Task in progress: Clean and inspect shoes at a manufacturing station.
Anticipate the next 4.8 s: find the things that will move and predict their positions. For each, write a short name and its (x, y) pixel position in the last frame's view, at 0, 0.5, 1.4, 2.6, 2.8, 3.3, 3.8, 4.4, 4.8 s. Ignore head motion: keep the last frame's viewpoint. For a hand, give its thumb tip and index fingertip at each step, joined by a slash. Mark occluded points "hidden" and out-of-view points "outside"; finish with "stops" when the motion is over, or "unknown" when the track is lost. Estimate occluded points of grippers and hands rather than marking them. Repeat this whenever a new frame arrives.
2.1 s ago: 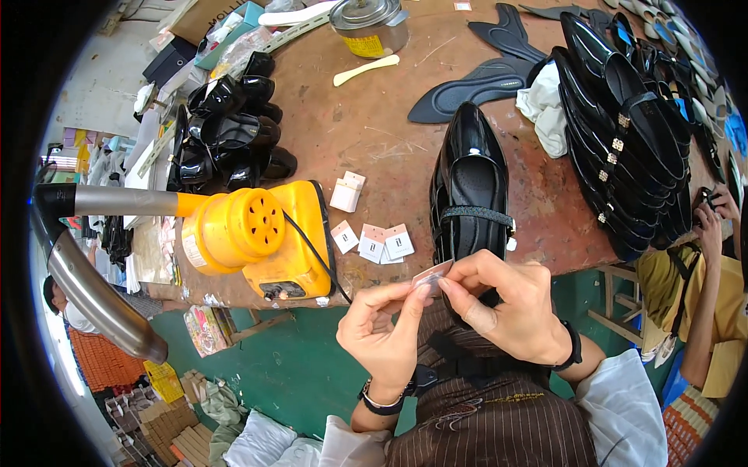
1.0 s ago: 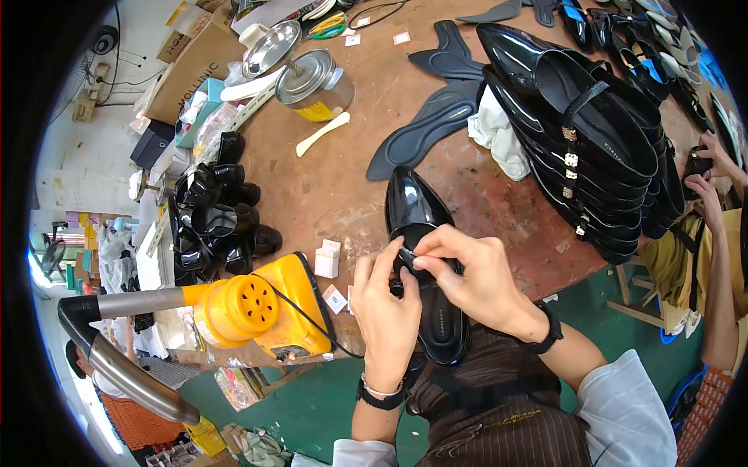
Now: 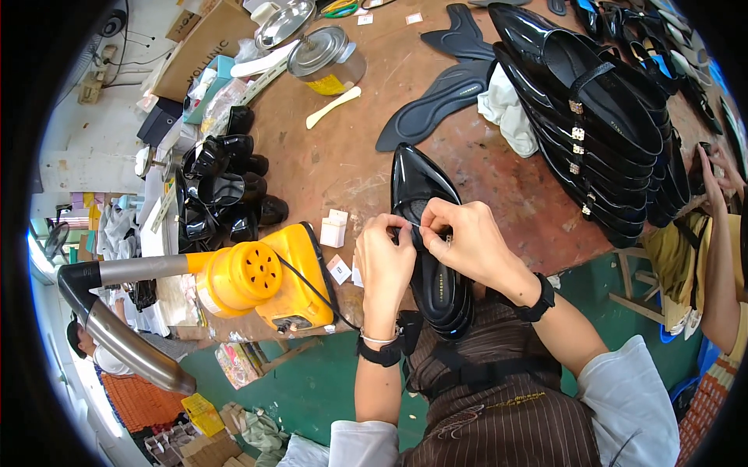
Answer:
black patent strap shoe: (431, 233) (433, 232) (433, 232) (436, 234) (436, 234) (436, 234) (334, 207) (195, 209) (195, 209)
pink and white hang tag: hidden hidden hidden (445, 240) (448, 245) (448, 235) (327, 176) hidden hidden
left hand: (403, 230)/(401, 228) (409, 238)/(403, 233) (404, 237)/(399, 226) (417, 234)/(410, 210) (420, 235)/(408, 209) (424, 230)/(404, 205) (312, 233)/(300, 224) (369, 183)/(369, 161) (375, 174)/(372, 172)
right hand: (427, 232)/(432, 226) (432, 230)/(435, 230) (426, 229)/(427, 227) (429, 223)/(428, 218) (427, 227)/(428, 220) (430, 205)/(425, 194) (463, 81)/(467, 74) (413, 71)/(413, 69) (399, 80)/(390, 76)

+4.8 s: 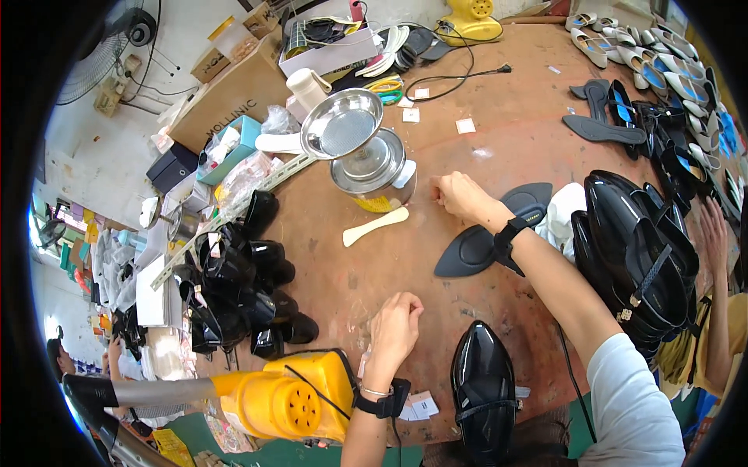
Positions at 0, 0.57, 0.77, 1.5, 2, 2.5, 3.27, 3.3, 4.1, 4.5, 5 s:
black patent strap shoe: (484, 395) (484, 395) (484, 395) (484, 395) (478, 395) (467, 402) (471, 415) stops
pink and white hang tag: hidden hidden hidden hidden hidden hidden (403, 405) (401, 404) (409, 425) (455, 453) (480, 445)
clear plastic tag fastener: hidden hidden hidden (535, 319) hidden hidden (553, 362) (552, 363) (489, 439) (454, 458) (453, 429)
left hand: (417, 307)/(415, 304) (400, 250)/(398, 245) (402, 261)/(400, 259) (527, 345)/(514, 324) (471, 432)/(441, 400) (449, 435)/(437, 410) (407, 403)/(393, 395) (408, 403)/(394, 395) (401, 432)/(396, 424) (443, 460)/(438, 456) (464, 456)/(469, 448)
right hand: (445, 198)/(436, 191) (431, 177)/(419, 169) (437, 182)/(433, 180) (529, 297)/(530, 293) (572, 356)/(573, 352) (516, 368)/(518, 365) (559, 362)/(558, 354) (557, 363)/(556, 357) (496, 441)/(500, 439) (466, 458)/(467, 453) (529, 418)/(525, 417)

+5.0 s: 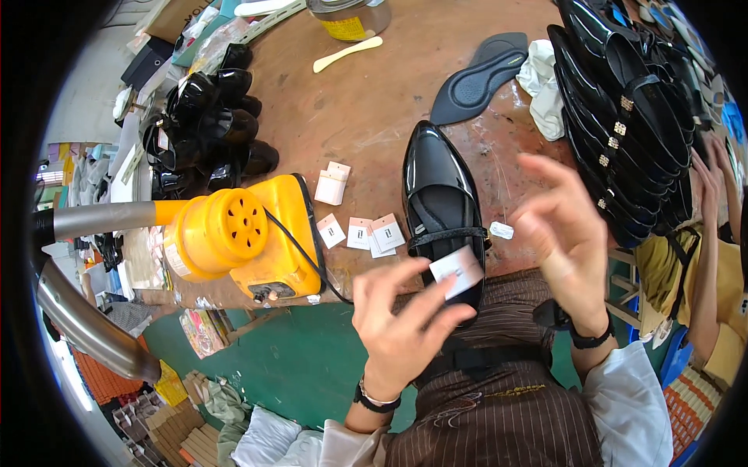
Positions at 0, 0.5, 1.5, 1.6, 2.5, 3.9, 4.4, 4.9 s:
pink and white hang tag: (457, 272) hidden hidden hidden hidden hidden (492, 263) (465, 249)
clear plastic tag fastener: (422, 247) (421, 227) hidden hidden hidden (453, 233) (460, 237) (442, 231)
left hand: (436, 291)/(443, 272) (418, 247)/(413, 213) (421, 240)/(418, 237) (423, 242)/(420, 240) (438, 235)/(439, 230) (425, 224)/(427, 214) (423, 229)/(429, 211) (428, 232)/(422, 204)
right hand: (521, 223)/(516, 221) (448, 234)/(445, 227) (454, 228)/(441, 218) (455, 227)/(443, 218) (465, 244)/(462, 243) (486, 263)/(484, 230) (493, 260)/(495, 233) (469, 239)/(462, 228)

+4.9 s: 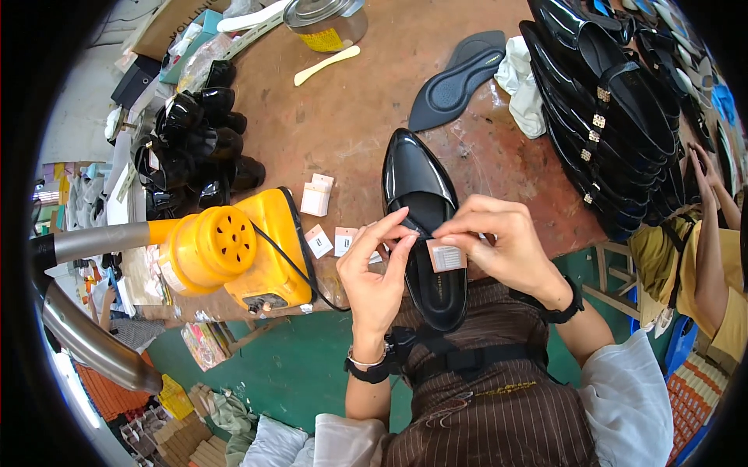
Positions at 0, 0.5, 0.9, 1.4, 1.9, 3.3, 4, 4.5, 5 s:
black patent strap shoe: (425, 225) (425, 225) (425, 225) (425, 225) (428, 213) (147, 137) stops
pink and white hang tag: (446, 253) (432, 253) (429, 237) (426, 219) (422, 202) hidden hidden hidden hidden
pink and white hang tag: hidden hidden hidden hidden hidden (346, 253) (421, 281) (439, 292) (497, 246)
clear plastic tag fastener: (423, 236) (415, 247) (411, 249) (431, 242) hidden hidden hidden hidden hidden
clear plastic tag fastener: hidden hidden hidden hidden hidden hidden (418, 283) (444, 288) (411, 238)
left hand: (410, 238)/(403, 211) (412, 249)/(407, 214) (414, 250)/(394, 211) (427, 244)/(403, 210) (399, 254)/(388, 230) (349, 255)/(343, 253) (409, 295)/(402, 283) (426, 300)/(433, 289) (399, 239)/(390, 221)
right hand: (450, 242)/(442, 233) (428, 250)/(426, 240) (423, 252)/(417, 241) (439, 251)/(425, 224) (534, 196)/(538, 197) (530, 209)/(520, 192) (430, 288)/(435, 278) (459, 292)/(450, 289) (424, 237)/(424, 232)

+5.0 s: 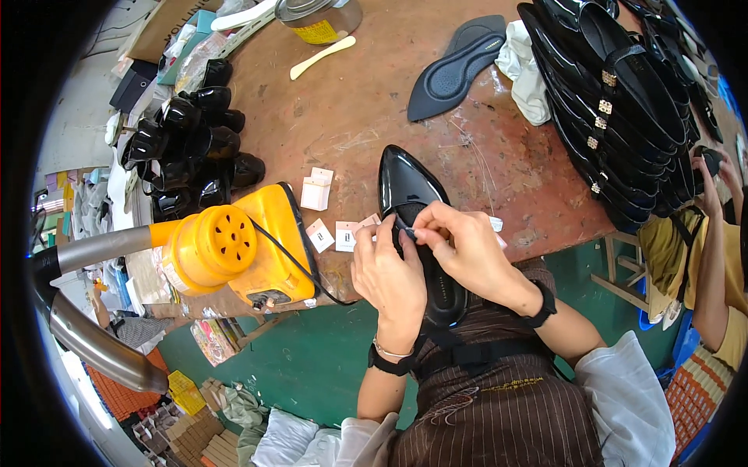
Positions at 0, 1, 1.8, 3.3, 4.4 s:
pink and white hang tag: (498, 239) hidden hidden hidden (418, 265)
clear plastic tag fastener: (410, 232) (411, 232) (408, 239) (405, 236) (396, 247)
left hand: (398, 233)/(388, 215) (403, 238)/(392, 234) (400, 254)/(392, 239) (400, 242)/(395, 235) (389, 254)/(385, 241)
right hand: (422, 231)/(423, 226) (424, 234)/(428, 229) (424, 237)/(426, 233) (422, 239)/(420, 238) (414, 244)/(414, 240)

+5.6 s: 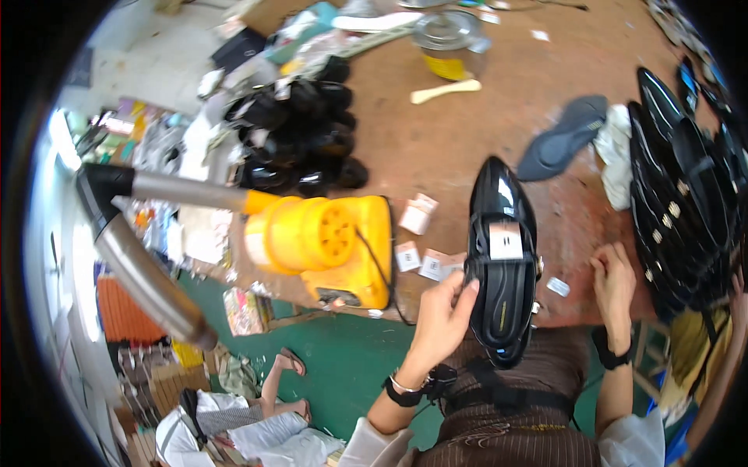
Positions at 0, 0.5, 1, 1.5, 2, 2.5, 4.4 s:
black patent strap shoe: (504, 262) (227, 93) stops
pink and white hang tag: hidden hidden (415, 267) (422, 271) (487, 303) (494, 318) hidden
left hand: (471, 282)/(455, 300) (329, 193)/(309, 177) (429, 274)/(417, 265) (413, 276)/(409, 278) (476, 318)/(469, 312) (483, 328)/(488, 323) (478, 288)/(474, 289)
right hand: (597, 262)/(600, 258) (598, 250)/(595, 240) (588, 258)/(586, 254) (576, 270)/(571, 259) (500, 313)/(506, 310) (511, 327)/(504, 321) (503, 295)/(503, 288)

